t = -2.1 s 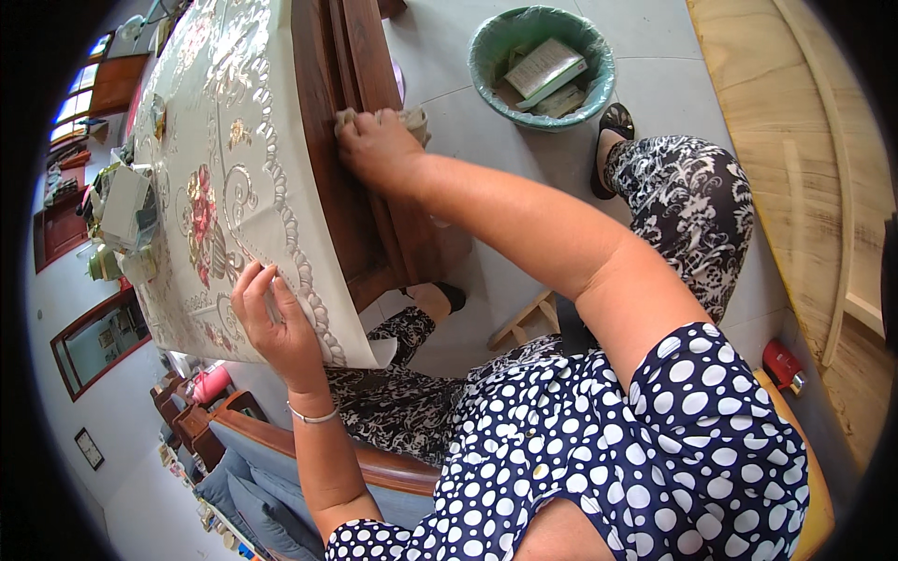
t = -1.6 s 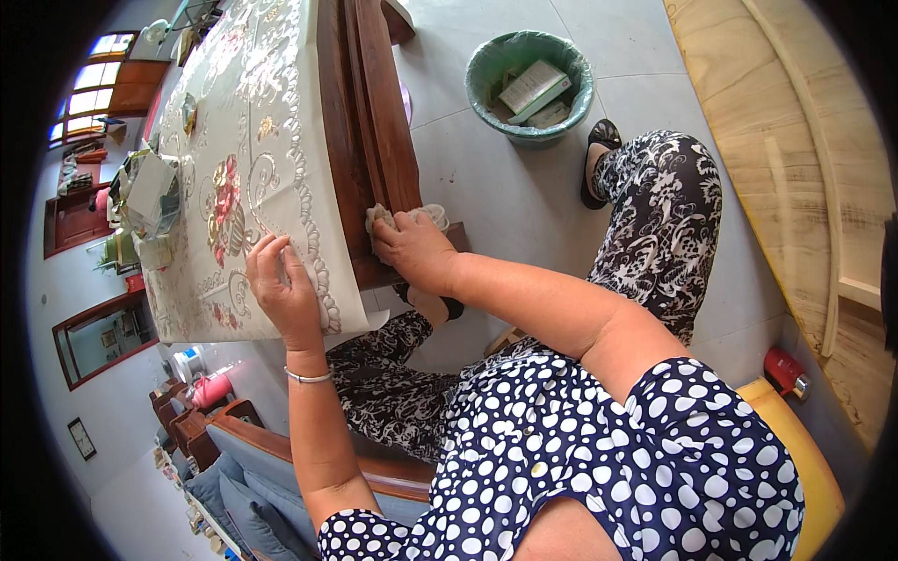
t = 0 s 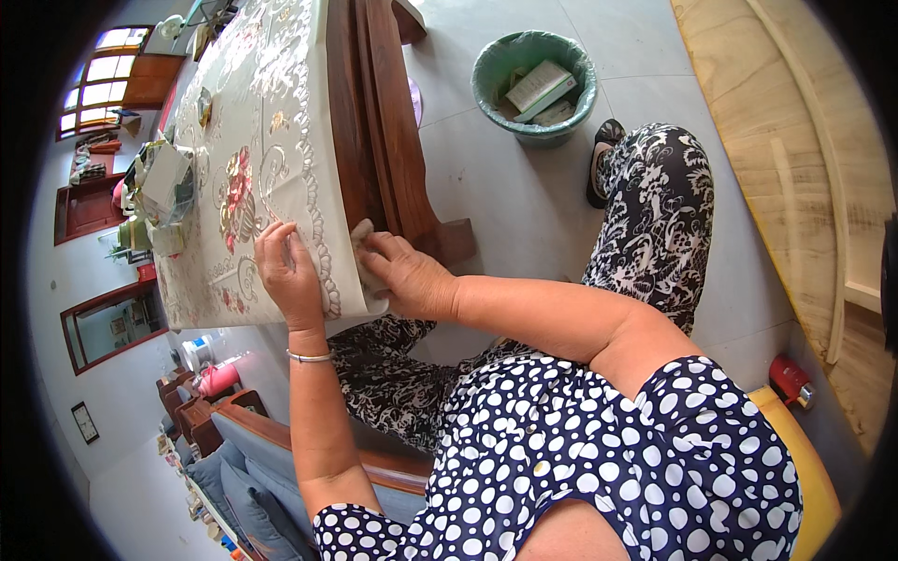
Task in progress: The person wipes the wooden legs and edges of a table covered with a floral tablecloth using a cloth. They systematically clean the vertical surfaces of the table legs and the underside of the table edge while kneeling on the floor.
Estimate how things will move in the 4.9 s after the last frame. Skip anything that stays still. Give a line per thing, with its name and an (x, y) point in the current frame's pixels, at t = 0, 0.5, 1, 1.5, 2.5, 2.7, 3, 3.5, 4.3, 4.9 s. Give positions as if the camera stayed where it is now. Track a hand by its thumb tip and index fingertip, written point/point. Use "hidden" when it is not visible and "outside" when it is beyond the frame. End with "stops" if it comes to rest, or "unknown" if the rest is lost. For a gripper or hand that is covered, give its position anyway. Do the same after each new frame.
beige cleaning cloth: (366, 259) (369, 254) (386, 249) (414, 261) (435, 294) (433, 294) (445, 276) (462, 295) (443, 301) (337, 313)
left hand: (294, 233)/(294, 225) (293, 236)/(292, 228) (292, 236)/(291, 226) (292, 257)/(291, 243) (271, 295)/(258, 290) (255, 369)/(244, 368) (377, 367)/(373, 362) (444, 309)/(456, 299) (449, 310)/(452, 290) (331, 321)/(334, 323)
right hand: (385, 286)/(365, 248) (382, 281)/(364, 247) (394, 272)/(380, 243) (397, 256)/(385, 249) (394, 259)/(387, 238) (405, 269)/(394, 236) (436, 260)/(422, 232) (436, 294)/(428, 278) (437, 303)/(435, 278) (522, 258)/(502, 240)

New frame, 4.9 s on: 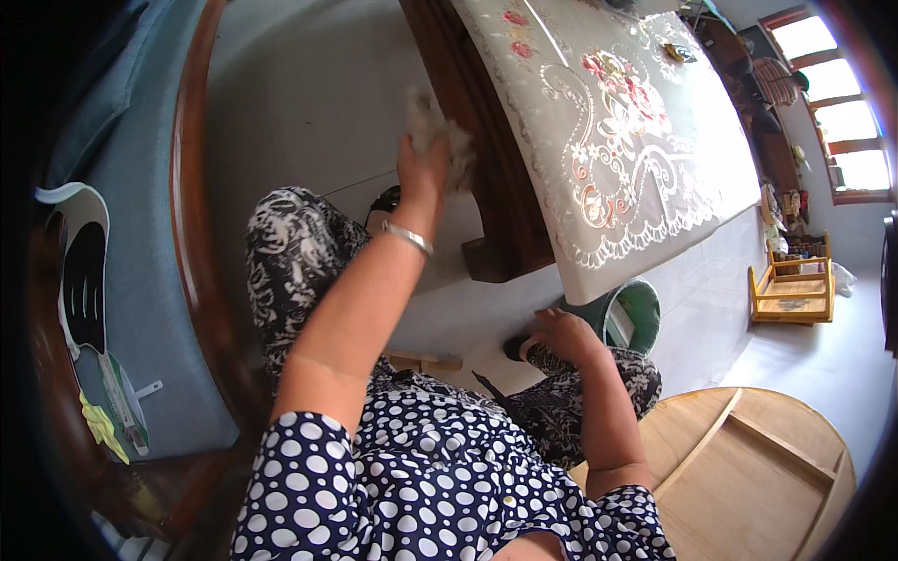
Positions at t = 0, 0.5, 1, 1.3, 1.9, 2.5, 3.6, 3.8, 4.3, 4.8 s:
beige cleaning cloth: (441, 140) (455, 128) (470, 117) (493, 167) (502, 195) (462, 73) (484, 140) (495, 176) (497, 190) (467, 91)
left hand: (438, 135)/(418, 129) (444, 42)/(446, 41) (494, 118)/(470, 100) (522, 178)/(498, 149) (536, 215)/(518, 184) (481, 75)/(463, 67) (509, 154)/(493, 134) (518, 192)/(506, 170) (518, 209)/(507, 176) (481, 108)/(469, 82)
right hand: (533, 341)/(535, 316) (528, 334)/(528, 301) (521, 365)/(517, 330) (520, 354)/(521, 327) (520, 342)/(517, 316) (507, 363)/(498, 329) (515, 353)/(510, 323) (517, 348)/(521, 324) (512, 346)/(517, 325) (506, 365)/(500, 331)

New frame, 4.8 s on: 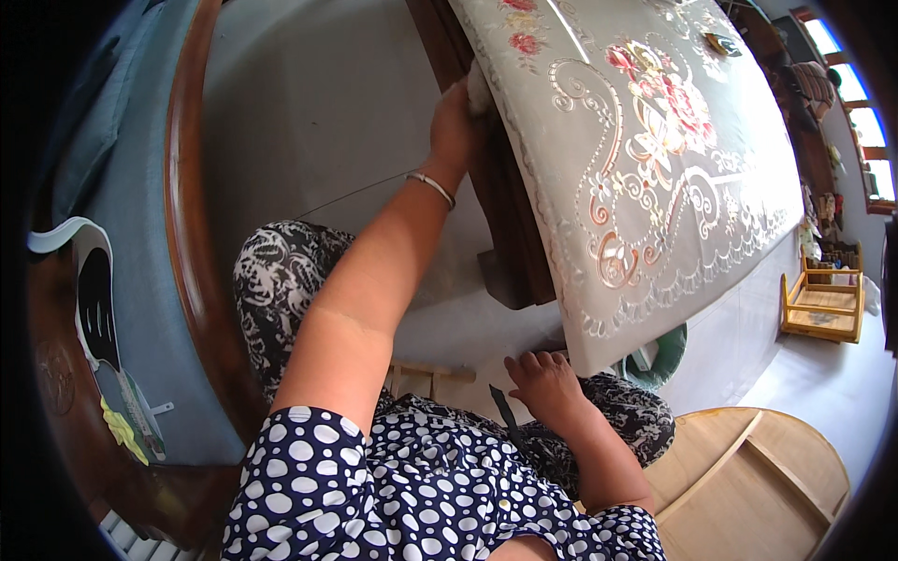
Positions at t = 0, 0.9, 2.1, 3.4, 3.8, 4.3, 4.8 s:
beige cleaning cloth: (477, 90) (481, 84) (520, 268) (507, 217) (534, 247) (533, 283) (534, 262)
left hand: (494, 108)/(479, 78) (496, 98)/(486, 79) (518, 285)/(507, 243) (524, 268)/(533, 260) (521, 266)/(531, 240) (551, 286)/(559, 246) (520, 270)/(539, 254)
right hand: (515, 395)/(510, 360) (518, 393)/(514, 360) (533, 368)/(539, 346) (518, 394)/(517, 363) (525, 375)/(526, 347) (528, 369)/(530, 343) (517, 380)/(518, 353)

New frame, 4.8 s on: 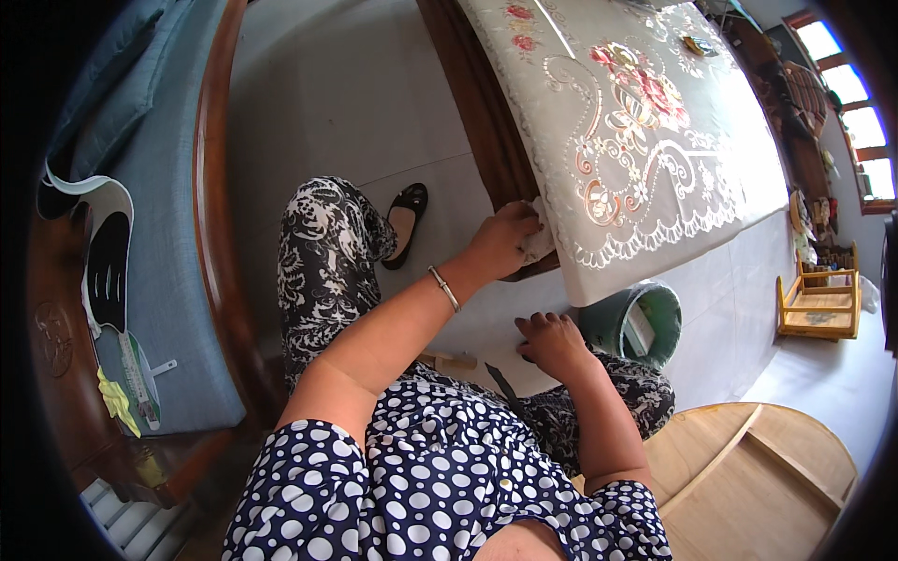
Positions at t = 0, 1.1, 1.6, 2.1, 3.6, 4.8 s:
beige cleaning cloth: (537, 236) (497, 197) (529, 215) (528, 231) (479, 80) (477, 52)
left hand: (525, 243)/(541, 228) (501, 227)/(498, 194) (513, 231)/(527, 215) (539, 223)/(553, 192) (522, 109)/(518, 97) (498, 90)/(494, 69)
right hand: (522, 351)/(523, 326) (538, 333)/(540, 307) (528, 339)/(533, 316) (529, 336)/(533, 313) (521, 362)/(521, 333) (511, 368)/(505, 333)

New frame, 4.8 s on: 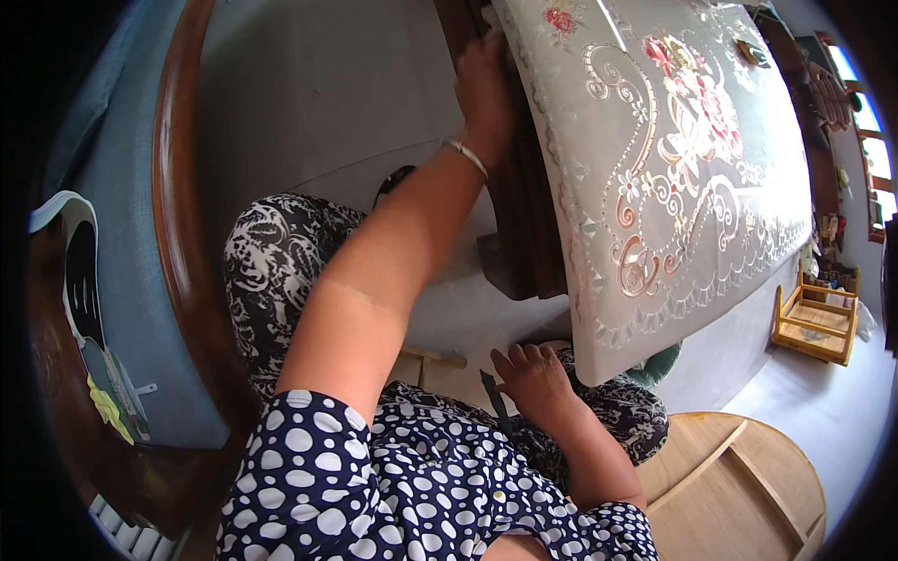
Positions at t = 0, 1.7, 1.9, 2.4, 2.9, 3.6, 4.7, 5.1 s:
beige cleaning cloth: (490, 20) (512, 220) (524, 237) (506, 130) (468, 21) (491, 139) (510, 241) (487, 95)
left hand: (513, 68)/(510, 42) (505, 251)/(503, 218) (521, 271)/(519, 227) (497, 155)/(501, 123) (473, 47)/(459, 34) (491, 174)/(489, 143) (504, 266)/(503, 231) (483, 127)/(480, 99)
right hand: (502, 388)/(498, 353) (519, 364)/(526, 341) (518, 366)/(525, 344) (507, 387)/(506, 353) (515, 390)/(510, 357) (514, 390)/(516, 357) (507, 364)/(513, 342) (499, 379)/(498, 348)

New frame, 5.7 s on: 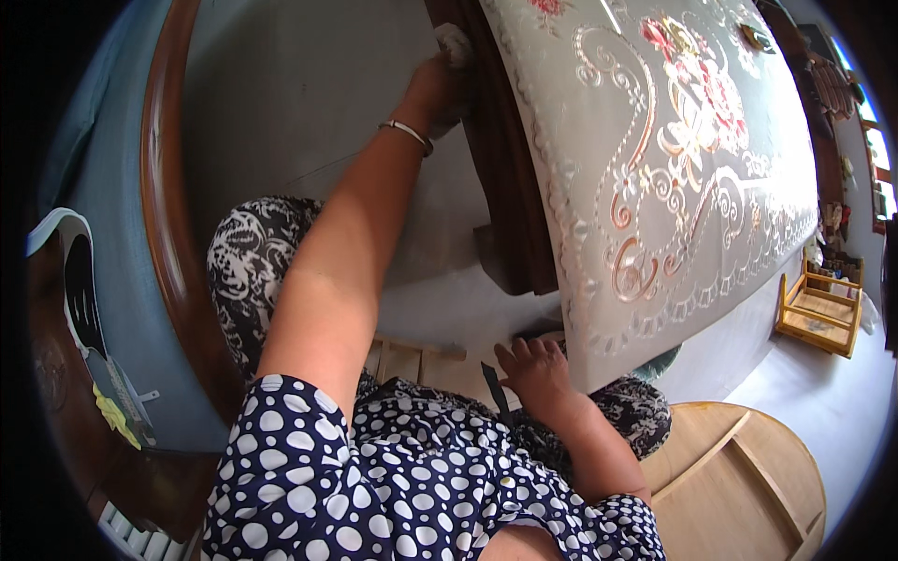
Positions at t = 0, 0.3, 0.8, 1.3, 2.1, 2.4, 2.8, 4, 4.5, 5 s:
beige cleaning cloth: (453, 53) (470, 136) (516, 244) (507, 262) (474, 262) (475, 275) (481, 289) (483, 276) (474, 266) (471, 271)
left hand: (441, 68)/(456, 56) (481, 160)/(474, 150) (528, 275)/(512, 244) (512, 272)/(511, 245) (481, 253)/(485, 246) (480, 256)/(487, 251) (499, 259)/(508, 252) (493, 254)/(496, 236) (486, 242)/(494, 241) (481, 244)/(486, 245)
right hand: (509, 382)/(502, 348) (509, 381)/(507, 348) (516, 365)/(523, 341) (513, 376)/(515, 346) (517, 393)/(510, 355) (509, 396)/(509, 357) (512, 384)/(516, 353) (503, 383)/(501, 348) (506, 394)/(505, 361) (508, 395)/(509, 356)

